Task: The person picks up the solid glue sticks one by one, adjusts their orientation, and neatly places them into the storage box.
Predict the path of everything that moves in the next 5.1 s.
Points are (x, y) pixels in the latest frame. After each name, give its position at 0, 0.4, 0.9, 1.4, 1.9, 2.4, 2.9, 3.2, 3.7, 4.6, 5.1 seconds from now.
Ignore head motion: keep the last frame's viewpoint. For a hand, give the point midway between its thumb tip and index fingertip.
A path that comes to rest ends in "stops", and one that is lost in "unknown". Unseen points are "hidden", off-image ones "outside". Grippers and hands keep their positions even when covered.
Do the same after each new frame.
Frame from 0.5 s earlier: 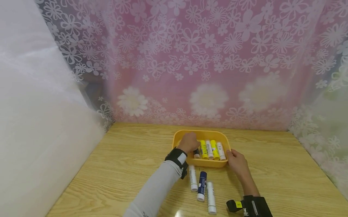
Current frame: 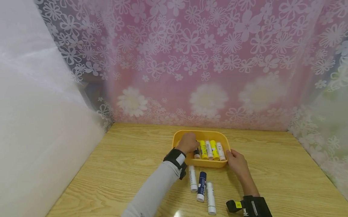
left hand: (200, 145) (201, 141) (202, 144) (205, 157) (203, 163) (198, 169) (198, 171) (197, 171) stops

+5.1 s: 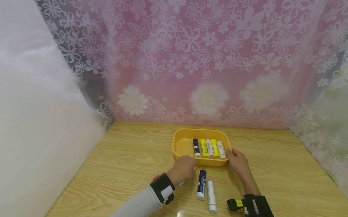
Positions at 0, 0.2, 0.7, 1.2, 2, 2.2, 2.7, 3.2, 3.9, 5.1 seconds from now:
white glue stick: (187, 176) (187, 176) (187, 176) (187, 176) (187, 176) (187, 176) (187, 174) (191, 168) (195, 142) (193, 135)
left hand: (195, 170) (195, 170) (195, 170) (194, 170) (194, 171) (194, 171) (195, 170) (198, 165) (200, 140) (197, 132)

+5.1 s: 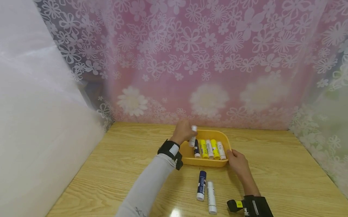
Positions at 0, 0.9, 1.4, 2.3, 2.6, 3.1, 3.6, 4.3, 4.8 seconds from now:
white glue stick: (193, 136) (191, 140) (192, 142) (193, 146) stops
left hand: (197, 133) (196, 135) (197, 136) (196, 141) stops

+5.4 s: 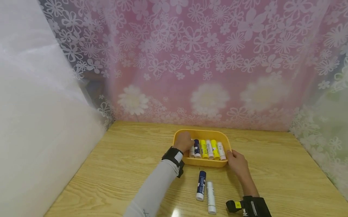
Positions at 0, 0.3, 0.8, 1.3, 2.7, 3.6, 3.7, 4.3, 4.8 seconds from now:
dark blue glue stick: (201, 185) (201, 185) (201, 185) (201, 185) (202, 186) (197, 180) stops
left hand: (195, 142) (195, 139) (202, 140) (208, 152) (206, 179) (203, 177) stops

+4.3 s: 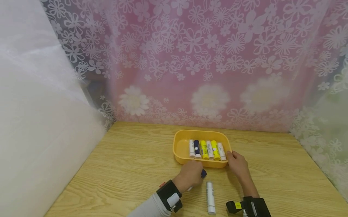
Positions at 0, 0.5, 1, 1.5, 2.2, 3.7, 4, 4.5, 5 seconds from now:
dark blue glue stick: (197, 180) (197, 180) (196, 180) (196, 180) (196, 179) (200, 158) (199, 149) (195, 135) (190, 132)
left hand: (202, 177) (202, 177) (202, 177) (201, 177) (201, 175) (207, 156) (207, 147) (201, 134) (195, 129)

